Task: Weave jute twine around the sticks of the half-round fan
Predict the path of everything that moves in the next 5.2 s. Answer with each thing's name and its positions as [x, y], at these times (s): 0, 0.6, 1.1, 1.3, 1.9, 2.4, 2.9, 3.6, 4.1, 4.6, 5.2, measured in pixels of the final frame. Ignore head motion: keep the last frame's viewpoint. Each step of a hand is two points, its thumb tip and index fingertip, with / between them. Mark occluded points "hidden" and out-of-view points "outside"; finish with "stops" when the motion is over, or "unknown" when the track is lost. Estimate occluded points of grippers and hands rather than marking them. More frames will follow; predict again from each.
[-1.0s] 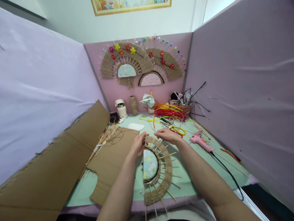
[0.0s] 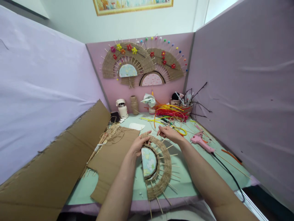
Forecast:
half-round woven jute fan: [156, 165] [155, 161] [155, 160] [154, 156] [156, 155] [155, 152] [153, 151] [151, 146] [153, 145] [155, 129] [148, 131]
loose jute twine strand: [159, 130] [161, 131] [161, 130] [161, 131] [160, 130] [161, 130] [165, 128] [165, 128] [162, 129] [169, 127] [165, 127]
left hand: [151, 137]/[151, 131] [148, 135]/[149, 133] [147, 134]/[148, 132] [144, 132]/[144, 130] [147, 135]/[150, 131] [145, 133]/[148, 127] [142, 133]/[145, 127] [138, 131]/[141, 124] [139, 130]/[141, 125] [146, 132]/[147, 138] [150, 135]/[155, 134]
right hand: [158, 126]/[157, 136] [160, 127]/[161, 128] [160, 124]/[161, 126] [161, 123]/[160, 129] [156, 130]/[160, 135] [158, 126]/[159, 133] [165, 119]/[165, 125] [165, 119]/[163, 127] [159, 126]/[162, 131] [169, 116]/[170, 123] [163, 120]/[163, 126]

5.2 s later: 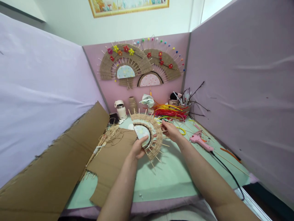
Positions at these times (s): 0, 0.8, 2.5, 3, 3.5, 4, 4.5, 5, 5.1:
half-round woven jute fan: [147, 132] [136, 130] [124, 132] [124, 131] [124, 132] [125, 132] [120, 133] [123, 132] [126, 131]
loose jute twine strand: [164, 128] [160, 132] [163, 127] [171, 133] [168, 131] [165, 128] [165, 122] [157, 128] [155, 129]
left hand: [149, 136]/[153, 134] [138, 131]/[143, 127] [120, 132]/[126, 125] [120, 132]/[125, 124] [120, 132]/[126, 126] [120, 132]/[125, 126] [113, 135]/[121, 126] [119, 133]/[124, 127] [123, 132]/[129, 129]
right hand: [161, 120]/[161, 127] [161, 121]/[156, 126] [162, 128]/[162, 128] [178, 121]/[176, 121] unknown

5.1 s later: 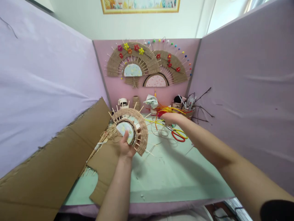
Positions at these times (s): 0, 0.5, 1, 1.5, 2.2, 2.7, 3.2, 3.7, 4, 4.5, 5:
half-round woven jute fan: [131, 130] [137, 128] [133, 128] [132, 128] [129, 129] [130, 127] [124, 127] [120, 128] [119, 129] [120, 129] [122, 127]
loose jute twine strand: [160, 130] [158, 131] [158, 139] [158, 132] [158, 138] [157, 139] [159, 136] [162, 135] [164, 136] [163, 136] [159, 133]
left hand: [128, 130]/[134, 127] [136, 129]/[143, 128] [133, 129]/[140, 128] [134, 128]/[138, 127] [129, 128]/[135, 128] [142, 131]/[142, 124] [137, 131]/[140, 123] [132, 129]/[131, 121] [128, 128]/[128, 122] [131, 127]/[136, 126] [135, 127]/[134, 123]
right hand: [157, 120]/[159, 119] [155, 128]/[153, 128] [156, 130]/[153, 128] [158, 128]/[156, 129] [154, 130]/[150, 135] [153, 131]/[151, 134] [155, 129]/[152, 133] [156, 134]/[151, 136] [151, 137]/[146, 138] [147, 140]/[144, 141] [154, 132]/[153, 135]

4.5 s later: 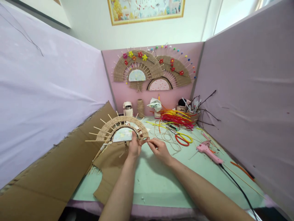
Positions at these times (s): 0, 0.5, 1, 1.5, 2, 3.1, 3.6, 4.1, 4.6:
half-round woven jute fan: [123, 131] [125, 129] [132, 130] [133, 130] [134, 130] [138, 131] [141, 132] [144, 133] [144, 133]
loose jute twine strand: [164, 139] [161, 136] [161, 137] [160, 135] [160, 134] [161, 135] [162, 134] stops
left hand: [134, 130]/[139, 128] [137, 130]/[137, 126] [142, 132]/[146, 129] [143, 134]/[147, 131] [143, 136]/[148, 131] [145, 139]/[151, 132] [145, 141]/[152, 133] [146, 145]/[155, 137] [144, 145]/[153, 137]
right hand: [149, 143]/[146, 143] [156, 134]/[155, 137] [154, 136]/[154, 138] [157, 134]/[156, 136] [160, 132]/[161, 135] [160, 132]/[159, 135] [162, 131]/[161, 132] [163, 129]/[163, 131] [160, 132]/[159, 134]

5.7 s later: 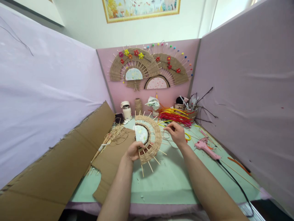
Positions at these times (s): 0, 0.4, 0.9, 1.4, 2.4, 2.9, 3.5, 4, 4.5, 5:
half-round woven jute fan: [147, 136] [150, 139] [150, 139] [148, 135] [152, 135] [153, 138] [154, 135] [157, 139] [163, 147] [166, 150]
loose jute twine strand: [165, 133] [168, 134] [167, 134] [166, 134] [169, 130] [172, 128] [171, 127] [171, 123] [177, 126] [166, 127]
left hand: [144, 147]/[151, 142] [146, 151]/[151, 146] [146, 150]/[153, 147] [148, 143]/[151, 144] [147, 136]/[147, 140] [148, 139]/[147, 144] [147, 136]/[151, 139] [150, 141]/[151, 141] [156, 148]/[158, 146] [159, 151]/[160, 148]

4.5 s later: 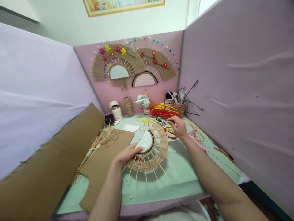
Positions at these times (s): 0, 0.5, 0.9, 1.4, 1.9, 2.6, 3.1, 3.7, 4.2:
half-round woven jute fan: [151, 146] [154, 149] [156, 151] [158, 156] [155, 148] [154, 147] [153, 144] [150, 140] [150, 138]
loose jute twine strand: [164, 123] [154, 125] [154, 126] [154, 127] [153, 125] [154, 125] [157, 123] [164, 122] [164, 122]
left hand: [144, 148]/[146, 145] [146, 151]/[149, 147] [147, 152]/[151, 148] [149, 157]/[153, 153] [148, 150]/[151, 145] [148, 148]/[150, 146] [146, 145]/[148, 142] [146, 142]/[147, 138] [146, 140]/[146, 137]
right hand: [168, 121]/[167, 122] [164, 126]/[164, 128] [168, 122]/[168, 124] [170, 120]/[169, 121] [165, 127]/[164, 128] [168, 122]/[166, 123] [170, 119]/[165, 125] [168, 121]/[167, 124] [167, 122]/[166, 122]

